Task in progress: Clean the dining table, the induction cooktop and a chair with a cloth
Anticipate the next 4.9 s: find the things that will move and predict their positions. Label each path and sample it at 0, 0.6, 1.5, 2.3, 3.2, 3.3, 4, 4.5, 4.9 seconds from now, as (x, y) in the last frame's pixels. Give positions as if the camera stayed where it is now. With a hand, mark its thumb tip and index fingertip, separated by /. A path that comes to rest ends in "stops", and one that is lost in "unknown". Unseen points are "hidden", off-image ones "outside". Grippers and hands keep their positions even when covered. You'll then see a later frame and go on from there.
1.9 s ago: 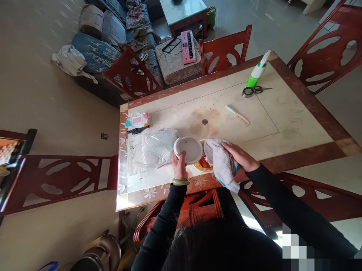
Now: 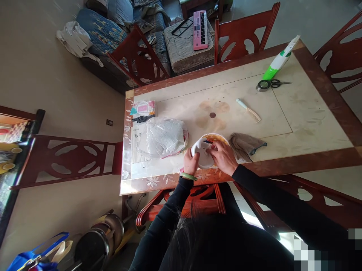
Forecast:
white plastic holder with hook: (201, 152) (201, 149) (201, 150) (203, 148) (200, 148) (199, 146) (195, 146) (202, 149) (200, 142)
grey cloth with blue trim: (247, 145) (247, 145) (247, 145) (247, 145) (247, 145) (247, 145) (247, 145) (243, 142) (207, 147)
crumpled stained wipe: (210, 149) (209, 145) (208, 150) (204, 159) (206, 143) (203, 146) (219, 151) (219, 151) hidden
left hand: (198, 153)/(197, 149) (198, 150)/(197, 147) (198, 150)/(198, 150) (199, 148)/(198, 149) (197, 143)/(198, 142) (199, 143)/(200, 144) (192, 142)/(187, 141) (195, 142)/(196, 143) (204, 141)/(201, 141)
right hand: (210, 152)/(206, 152) (207, 150)/(205, 148) (212, 148)/(212, 149) (201, 159)/(197, 159) (206, 145)/(201, 145) (203, 145)/(199, 147) (225, 149)/(221, 140) (248, 142)/(245, 138) (206, 153)/(201, 149)

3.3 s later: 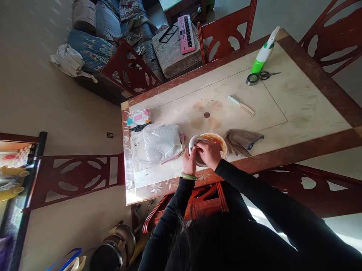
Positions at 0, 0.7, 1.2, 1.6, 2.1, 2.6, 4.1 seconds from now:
white plastic holder with hook: (195, 147) (191, 148) (198, 150) (196, 143) (196, 141) (192, 142) (202, 148)
grey cloth with blue trim: (243, 141) (243, 141) (239, 137) (202, 147) (204, 151) hidden (211, 145)
crumpled stained wipe: (197, 147) (214, 150) (214, 150) hidden hidden hidden hidden
left hand: (194, 145)/(196, 145) (187, 145)/(183, 144) (190, 144)/(192, 145) (199, 142)/(196, 142) (198, 141)/(190, 137) (184, 138)/(185, 136) (196, 144)/(198, 143)
right hand: (198, 146)/(196, 148) (222, 147)/(217, 138) (245, 137)/(241, 133) (202, 153)/(197, 150) (205, 152)/(199, 148) unknown

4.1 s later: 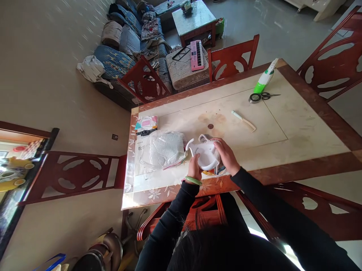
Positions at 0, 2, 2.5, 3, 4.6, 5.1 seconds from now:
white plastic holder with hook: (205, 157) (200, 149) stops
grey cloth with blue trim: (214, 154) hidden (213, 151) (205, 154) (207, 170) (203, 159)
left hand: (199, 152)/(201, 152) (196, 160)/(192, 150) (198, 159)/(195, 151) (197, 160)/(194, 150) (195, 150)/(193, 148) (195, 149)/(193, 150)

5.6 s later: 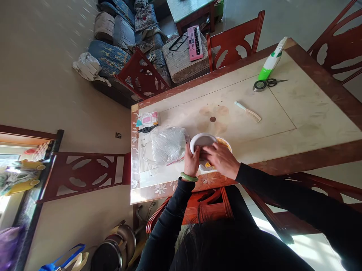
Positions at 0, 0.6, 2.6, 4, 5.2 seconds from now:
white plastic holder with hook: (202, 144) (200, 147) (199, 148) (197, 158) (198, 143)
grey cloth with blue trim: (206, 157) (202, 160) (209, 156) (198, 145) (220, 164)
left hand: (198, 143)/(196, 144) (194, 145)/(196, 145) (196, 144)/(195, 146) (198, 154)/(198, 148) (193, 142)/(190, 141)
right hand: (206, 155)/(200, 153) (203, 160)/(201, 162) (209, 154)/(205, 151) (205, 151)/(192, 135) (216, 151)/(218, 147)

